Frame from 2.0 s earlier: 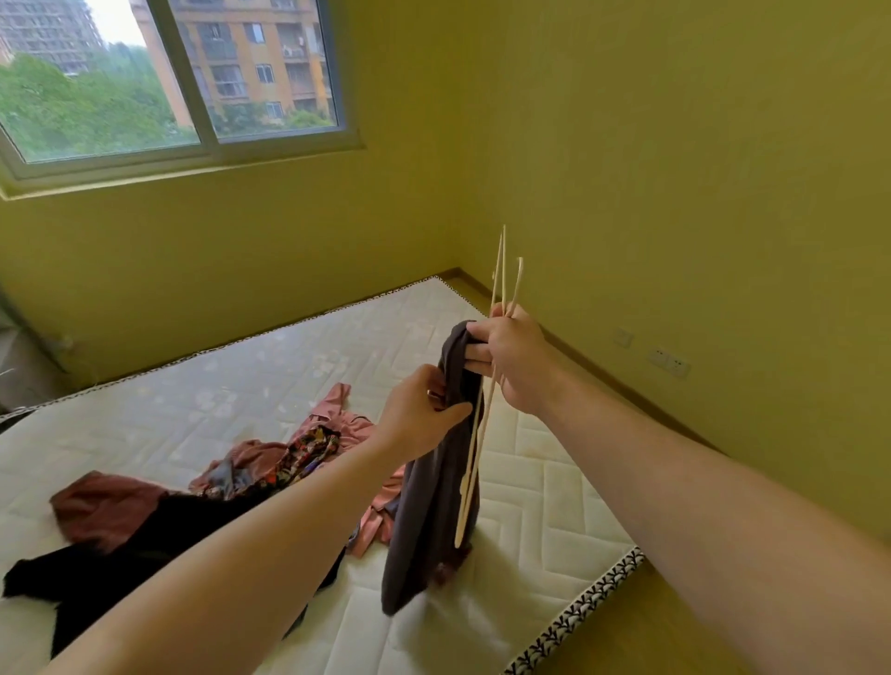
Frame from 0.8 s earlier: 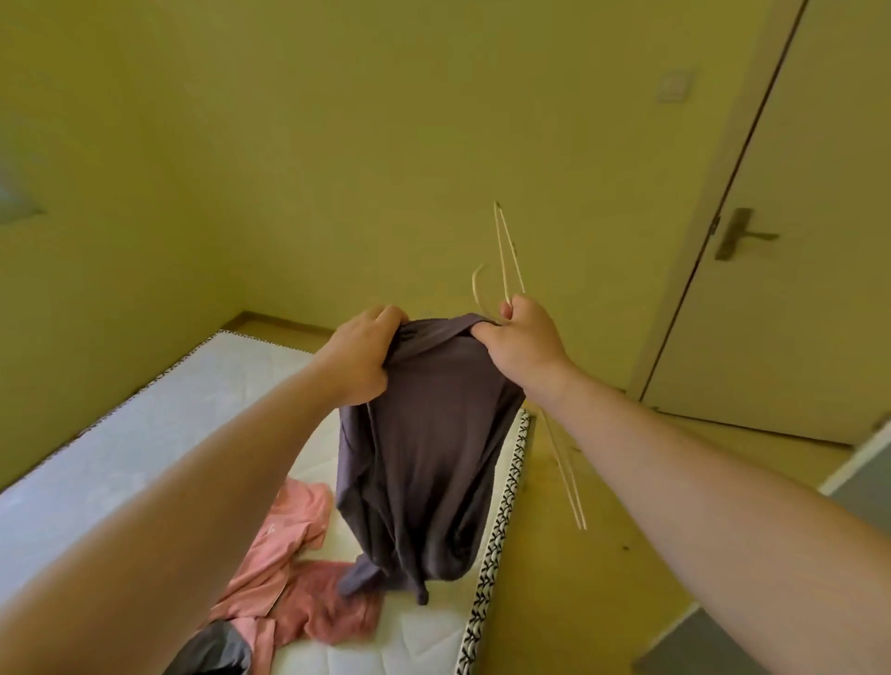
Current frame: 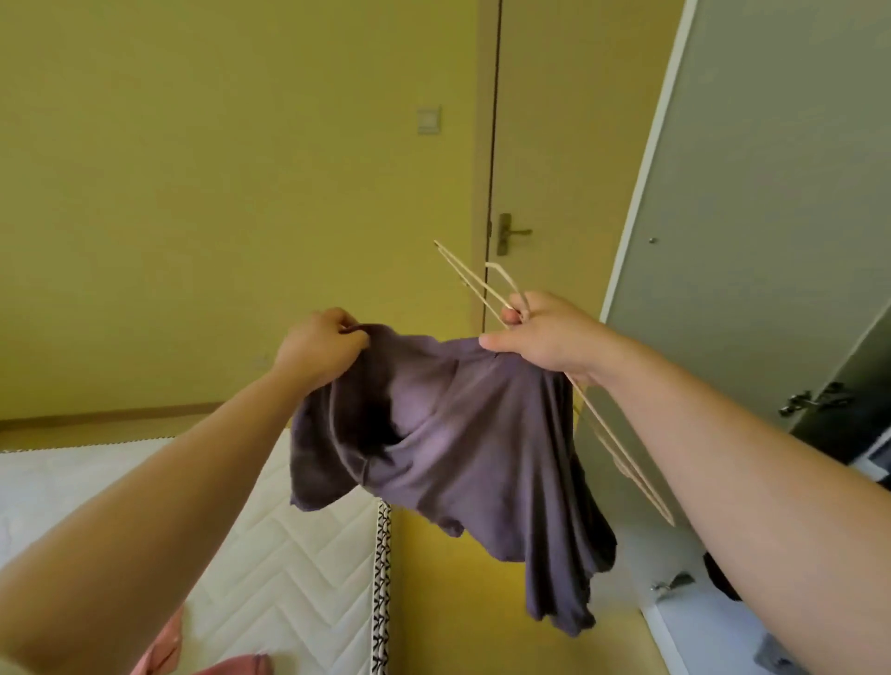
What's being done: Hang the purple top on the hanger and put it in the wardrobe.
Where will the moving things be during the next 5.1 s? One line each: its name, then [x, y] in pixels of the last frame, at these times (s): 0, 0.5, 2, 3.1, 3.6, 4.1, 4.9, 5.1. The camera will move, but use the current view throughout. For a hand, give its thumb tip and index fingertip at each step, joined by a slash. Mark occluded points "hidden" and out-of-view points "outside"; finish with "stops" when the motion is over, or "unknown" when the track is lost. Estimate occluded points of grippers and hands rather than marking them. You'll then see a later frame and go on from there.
purple top: [466, 438] [669, 567] outside outside outside outside outside outside
pale pink hanger: [554, 369] [756, 489] outside outside outside outside outside outside
left hand: [365, 339]/[363, 331] [635, 454]/[619, 450] outside outside outside outside outside outside
right hand: [478, 341]/[514, 323] [687, 366]/[690, 415] outside outside outside outside outside outside

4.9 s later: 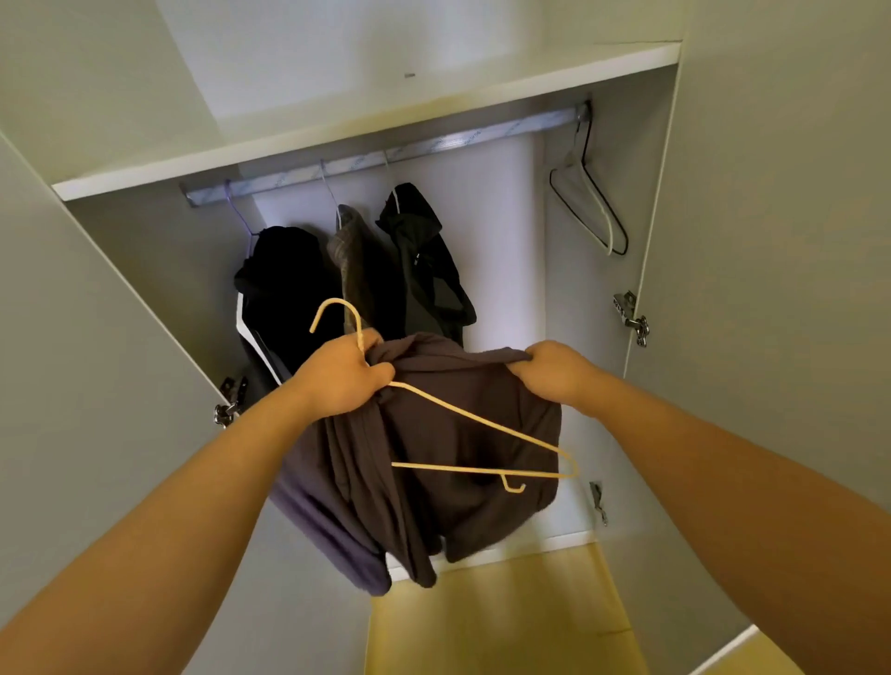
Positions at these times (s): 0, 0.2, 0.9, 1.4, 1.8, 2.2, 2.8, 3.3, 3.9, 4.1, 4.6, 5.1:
purple top: [425, 445] [406, 444] [435, 441] [421, 460] [439, 448] [498, 445] [572, 398] [542, 303] [524, 261] [517, 249] [515, 251] [534, 254]
pale pink hanger: [404, 418] [397, 402] [418, 403] [414, 386] [437, 358] [520, 338] [573, 305] [542, 229] [518, 196] [517, 191] [511, 208] [516, 213]
left hand: [389, 369]/[386, 372] [387, 358]/[385, 364] [429, 351]/[388, 374] [429, 346]/[420, 360] [449, 359]/[451, 353] [502, 318]/[508, 272] [522, 294]/[527, 289] [515, 250]/[517, 236] [482, 242]/[479, 242] [479, 251]/[482, 246] [476, 275]/[475, 273] [476, 306]/[477, 297]
right hand: [505, 355]/[516, 383] [502, 330]/[525, 358] [532, 294]/[543, 338] [446, 388]/[439, 363] [485, 355]/[492, 340] [547, 308]/[570, 325] [616, 289]/[622, 308] [564, 217]/[566, 235] [543, 157]/[550, 170] [541, 154]/[549, 165] [531, 177]/[547, 174] [514, 288]/[530, 286]

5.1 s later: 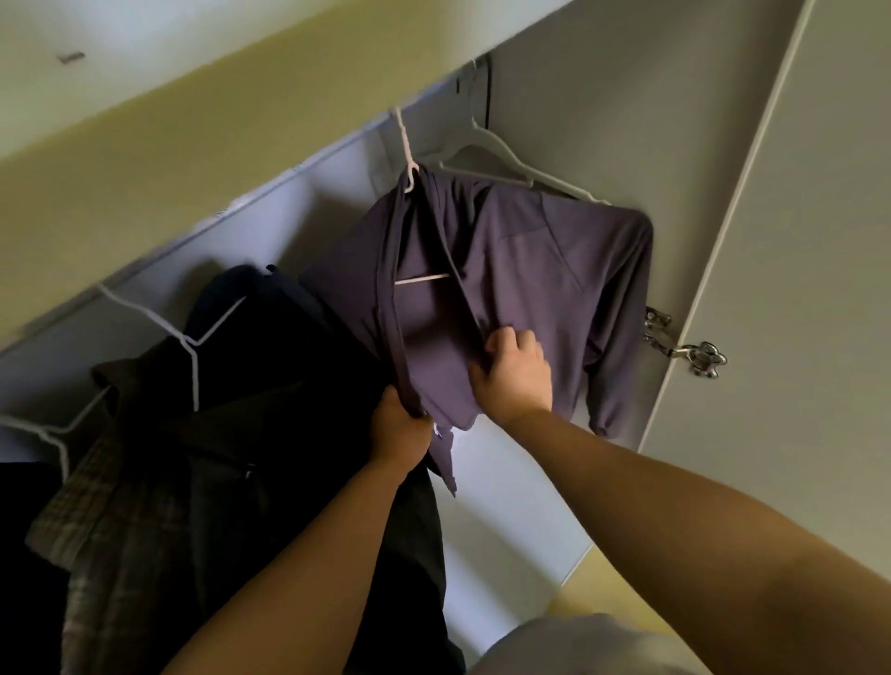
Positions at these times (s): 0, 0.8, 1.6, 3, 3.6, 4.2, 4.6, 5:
purple top: [473, 299] [485, 305] [493, 334] [489, 399] [470, 375] [467, 357] stops
left hand: [427, 415]/[418, 398] [447, 451]/[434, 435] [462, 546]/[440, 495] [428, 513]/[422, 494] [478, 586]/[461, 560] [441, 529]/[457, 530] [437, 540]/[442, 536] [455, 564]/[456, 568]
right hand: [474, 364]/[493, 349] [536, 386]/[543, 411] [560, 566]/[564, 567] [479, 579]/[474, 595] [474, 564]/[462, 572] [496, 579]/[479, 563] [519, 562]/[500, 546] [522, 584]/[512, 546]

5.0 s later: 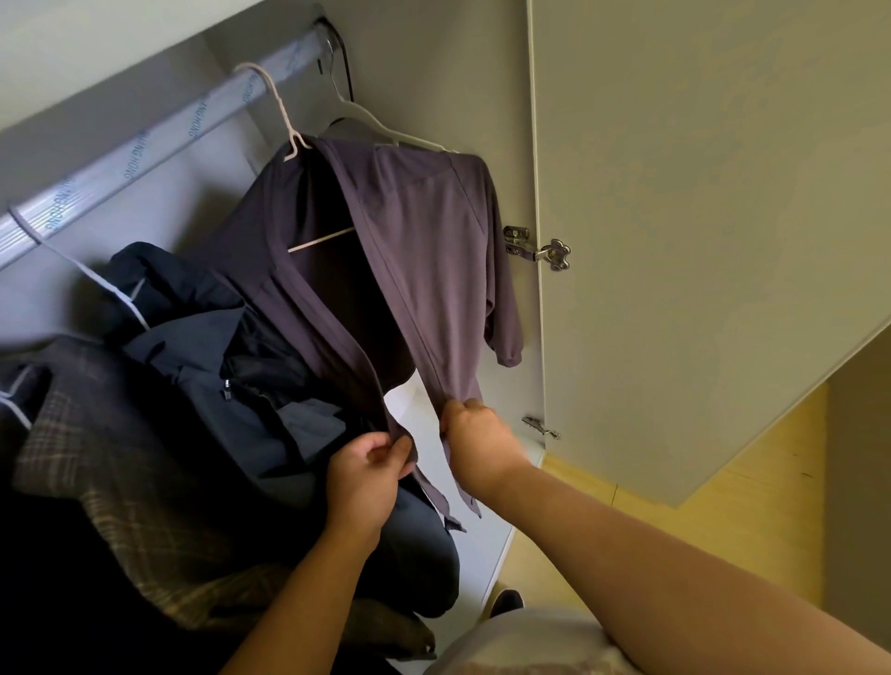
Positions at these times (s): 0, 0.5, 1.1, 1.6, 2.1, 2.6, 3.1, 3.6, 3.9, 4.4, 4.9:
left hand: [405, 442]/[406, 442] [400, 445]/[403, 439] [414, 436]/[423, 435] [409, 436]/[417, 433] [407, 436]/[414, 431] [411, 432]/[421, 427] [425, 423]/[423, 416] [433, 405]/[443, 398] [441, 408]/[444, 410] [441, 402]/[440, 403] [438, 401]/[440, 397]
right hand: [460, 441]/[447, 420] [455, 454]/[442, 451] [442, 443]/[442, 440] [440, 444]/[431, 440] [436, 433]/[424, 429] [417, 438]/[423, 418] [441, 420]/[432, 417] [452, 417]/[443, 408] [455, 417]/[450, 408] [456, 410]/[444, 402] [446, 406]/[444, 395]

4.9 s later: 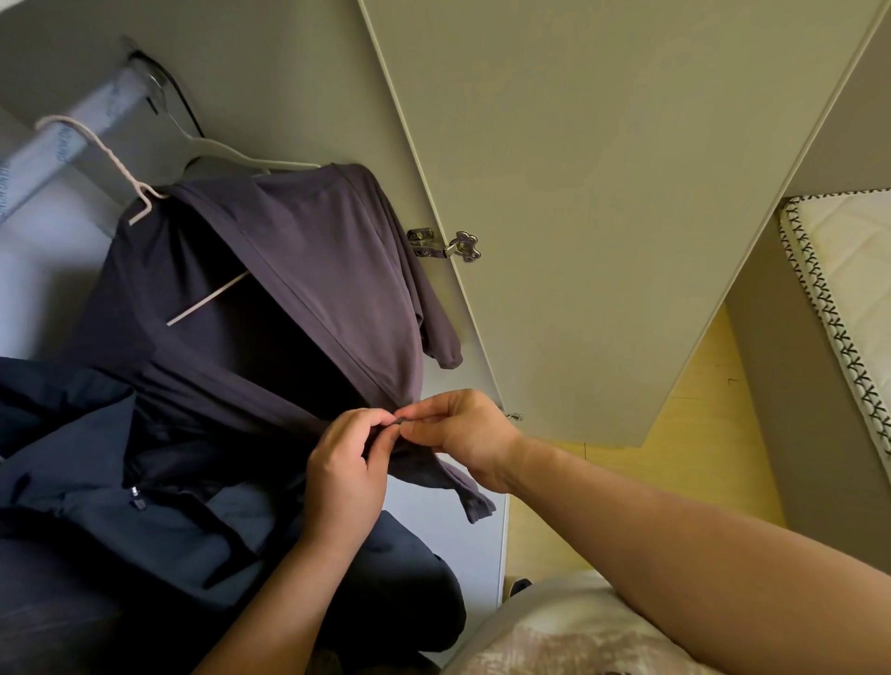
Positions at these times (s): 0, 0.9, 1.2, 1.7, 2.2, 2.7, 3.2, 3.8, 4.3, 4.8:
left hand: [389, 428]/[390, 425] [385, 415]/[387, 419] [383, 409]/[384, 410] [396, 436]/[383, 436] [353, 415]/[370, 415] [348, 412]/[362, 405] [375, 435]/[373, 426] [370, 453]/[366, 441] [376, 470]/[371, 448] [393, 482]/[382, 454]
right hand: [399, 432]/[393, 420] [405, 444]/[396, 440] [401, 446]/[392, 444] [406, 439]/[402, 427] [398, 479]/[393, 461] [383, 478]/[406, 474] [376, 467]/[400, 462] [389, 453]/[387, 445] [415, 452]/[414, 453] [404, 479]/[404, 477]

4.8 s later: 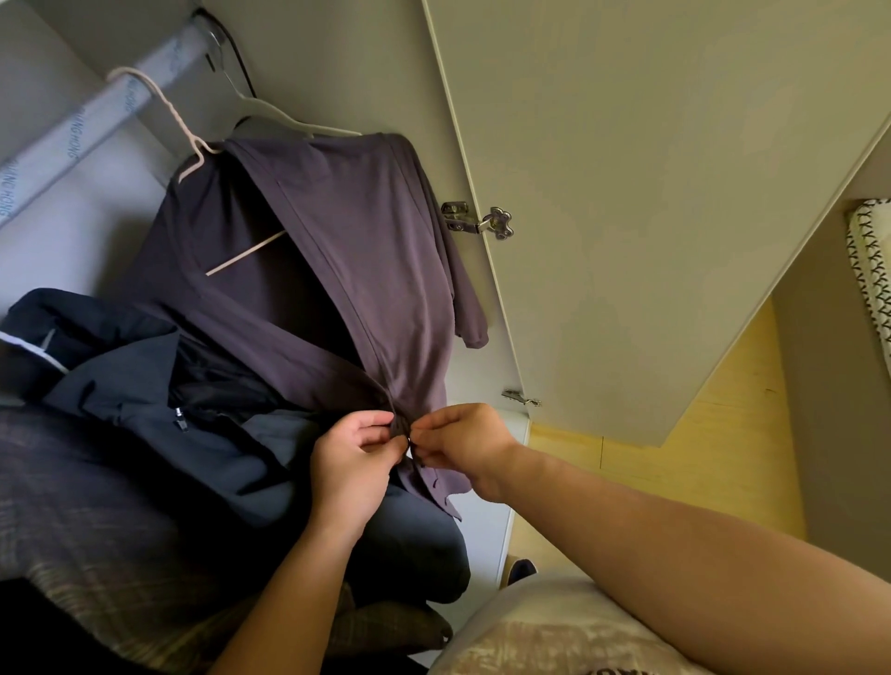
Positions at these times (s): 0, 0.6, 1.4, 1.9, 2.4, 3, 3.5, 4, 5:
left hand: [404, 442]/[396, 414] [401, 441]/[395, 420] [395, 425]/[382, 418] [403, 411]/[402, 416] [403, 414]/[405, 415] [400, 418]/[407, 411] [401, 416]/[403, 413] [397, 416]/[403, 410] [392, 415]/[392, 398]
right hand: [414, 440]/[414, 438] [418, 436]/[416, 433] [393, 451]/[390, 434] [410, 435]/[403, 421] [414, 433]/[405, 420] [406, 431]/[415, 420] [427, 427]/[410, 419] [410, 414]/[409, 419] [400, 453]/[411, 436]

